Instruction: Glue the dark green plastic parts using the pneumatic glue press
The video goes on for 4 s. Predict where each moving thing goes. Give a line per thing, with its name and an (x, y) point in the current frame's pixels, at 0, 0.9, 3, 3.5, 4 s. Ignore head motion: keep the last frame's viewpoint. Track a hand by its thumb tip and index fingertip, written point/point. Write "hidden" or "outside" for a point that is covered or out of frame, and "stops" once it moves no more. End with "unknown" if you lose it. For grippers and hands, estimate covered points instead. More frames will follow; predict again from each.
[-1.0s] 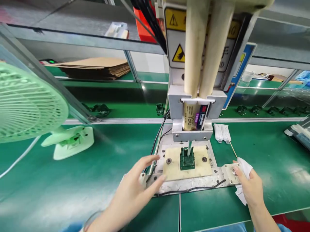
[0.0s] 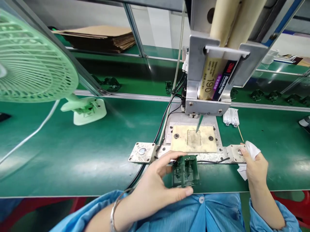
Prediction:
white wiping cloth: (250, 155) (212, 216) hidden hidden (254, 156)
dark green plastic part: (186, 171) (196, 209) hidden hidden hidden
dark green plastic part: hidden hidden hidden (128, 92) (136, 119)
left hand: (191, 188)/(187, 155) outside/(198, 190) (129, 80)/(117, 75) (131, 90)/(130, 94) (138, 122)/(137, 120)
right hand: (241, 147)/(244, 143) (207, 220)/(205, 223) unknown

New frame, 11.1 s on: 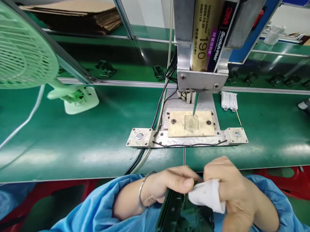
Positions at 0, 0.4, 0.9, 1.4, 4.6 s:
white wiping cloth: (208, 195) (213, 193) (229, 199) (252, 193) (250, 141)
dark green plastic part: (184, 211) (190, 210) (197, 189) (196, 184) hidden
left hand: (193, 181)/(200, 197) (197, 199)/(215, 186) (212, 219)/(209, 164) (201, 216)/(183, 164) (137, 106)/(125, 96)
right hand: outside/(207, 208) outside/(210, 203) (217, 210)/(218, 200) (230, 189)/(234, 189) (243, 134)/(244, 140)

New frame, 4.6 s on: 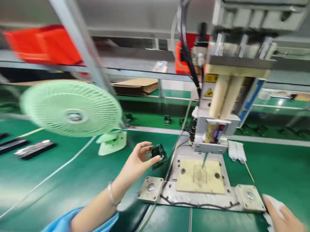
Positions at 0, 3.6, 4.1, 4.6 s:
dark green plastic part: (158, 155) (201, 172) stops
left hand: (160, 154)/(153, 145) (148, 196)/(156, 169) (174, 133)/(173, 138) (173, 142)/(171, 141)

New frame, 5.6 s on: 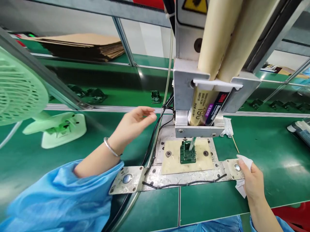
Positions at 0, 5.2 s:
left hand: (156, 118)/(155, 112) (126, 132)/(127, 131)

